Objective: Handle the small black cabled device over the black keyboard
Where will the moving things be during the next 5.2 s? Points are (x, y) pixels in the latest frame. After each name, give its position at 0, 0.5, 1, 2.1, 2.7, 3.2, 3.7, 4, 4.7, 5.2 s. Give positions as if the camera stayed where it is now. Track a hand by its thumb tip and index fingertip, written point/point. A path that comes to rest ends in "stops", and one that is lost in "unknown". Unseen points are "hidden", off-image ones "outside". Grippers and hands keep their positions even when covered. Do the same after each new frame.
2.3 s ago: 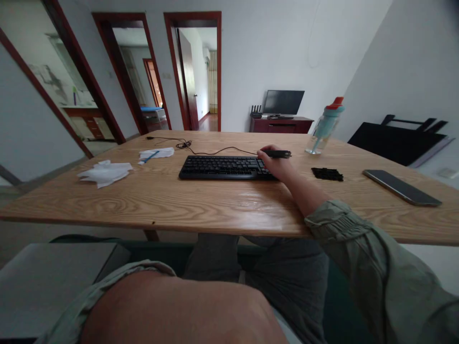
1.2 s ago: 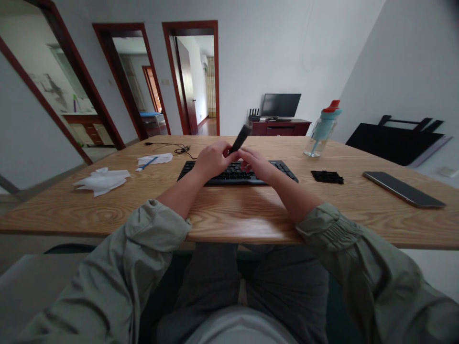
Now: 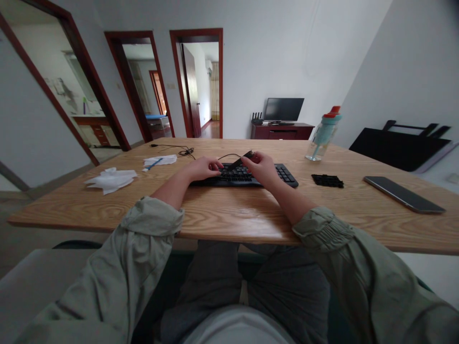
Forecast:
right hand: (242, 158)/(245, 162) (241, 158)/(245, 163) (239, 160)/(244, 165) (238, 160)/(244, 166) (235, 163)/(241, 167) (235, 164)/(242, 168) (237, 162)/(244, 167) (237, 161)/(245, 169) (236, 161)/(244, 171) (231, 166)/(241, 173)

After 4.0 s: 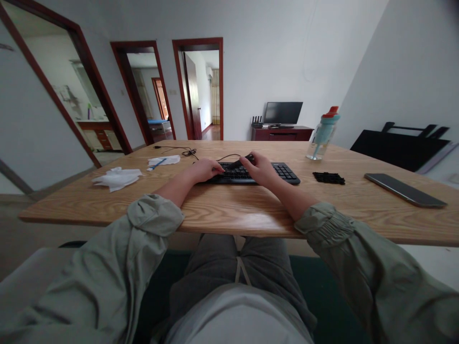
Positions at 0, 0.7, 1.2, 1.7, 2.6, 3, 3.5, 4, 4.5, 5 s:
small black handheld tool: (242, 161) (245, 161) (241, 164) (241, 161) (239, 157) (229, 154) (224, 152) (224, 151) (192, 137) (187, 136)
left hand: (220, 172)/(224, 173) (221, 174)/(223, 174) (220, 174)/(222, 176) (222, 174)/(221, 175) (231, 167)/(233, 161) (222, 162)/(223, 159) (223, 159)/(221, 156) (220, 156)/(219, 153) (199, 144)/(197, 141) (194, 145)/(192, 145)
right hand: (240, 158)/(248, 165) (239, 158)/(246, 168) (234, 163)/(244, 170) (241, 164)/(244, 166) (244, 162)/(246, 151) (234, 175)/(230, 173) (223, 175)/(219, 175) (223, 175)/(219, 174) (235, 173)/(225, 163) (229, 180)/(224, 178)

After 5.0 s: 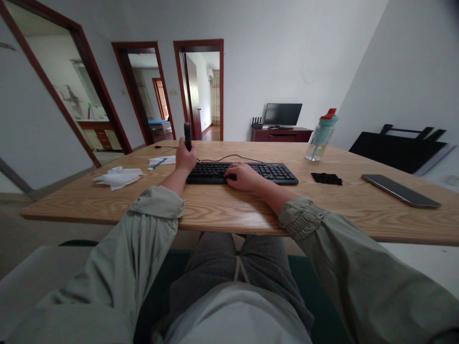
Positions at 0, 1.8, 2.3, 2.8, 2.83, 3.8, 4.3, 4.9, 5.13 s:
small black handheld tool: (188, 137) (190, 138) (191, 139) (203, 144) (204, 145) (235, 157) stops
black keycap: (232, 177) (345, 182) (344, 181) hidden hidden hidden hidden hidden hidden
left hand: (194, 145)/(192, 145) (195, 147)/(192, 146) (195, 147)/(192, 147) (203, 155)/(201, 152) (205, 156)/(203, 153) (219, 170)/(220, 167) (217, 171)/(216, 167) stops
right hand: (228, 180)/(224, 178) (347, 178)/(348, 184) (345, 185)/(348, 180) (341, 177)/(345, 174) (338, 173)/(341, 170) (232, 151)/(235, 156) stops

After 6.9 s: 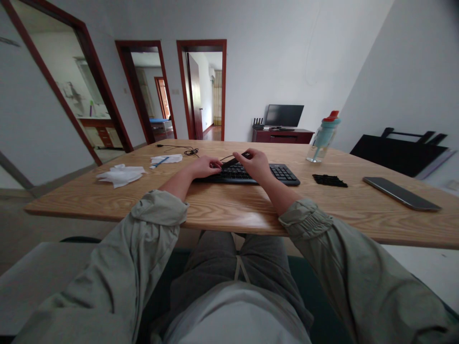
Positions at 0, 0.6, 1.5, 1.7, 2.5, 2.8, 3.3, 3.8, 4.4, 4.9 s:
left hand: (221, 171)/(223, 167) (218, 172)/(220, 168) (217, 171)/(219, 168) (217, 171)/(220, 168) (217, 173)/(219, 169) (217, 173)/(219, 168) (217, 175)/(216, 176) (218, 172)/(218, 174) (223, 164)/(218, 169) (219, 173)/(220, 173)
right hand: (234, 153)/(242, 162) (237, 152)/(243, 164) (238, 152)/(245, 165) (237, 152)/(243, 165) (232, 152)/(242, 164) (227, 155)/(238, 165) (233, 152)/(241, 165) (237, 150)/(241, 163) (234, 153)/(232, 160) (234, 154)/(235, 164)

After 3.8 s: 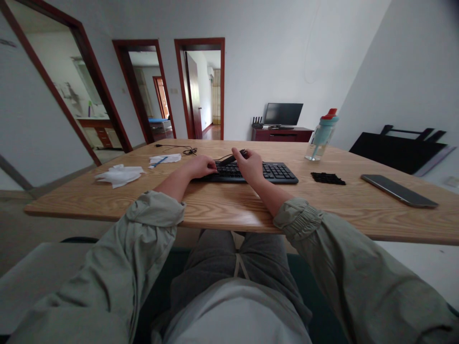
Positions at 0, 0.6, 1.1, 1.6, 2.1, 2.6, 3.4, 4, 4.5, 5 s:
left hand: (216, 171)/(216, 173) (221, 163)/(216, 168) (217, 172)/(218, 172) (217, 173)/(216, 172) (215, 174)/(216, 174) (214, 173)/(216, 173) (214, 172)/(217, 173) (215, 174)/(218, 174) (233, 172)/(232, 162) (234, 166)/(229, 163)
right hand: (234, 148)/(239, 161) (231, 151)/(230, 159) (232, 153)/(232, 163) (231, 156)/(233, 162) (232, 162)/(234, 164) (232, 161)/(234, 163) (234, 162)/(237, 164) (231, 161)/(232, 162) (234, 164)/(232, 161) (236, 156)/(233, 156)

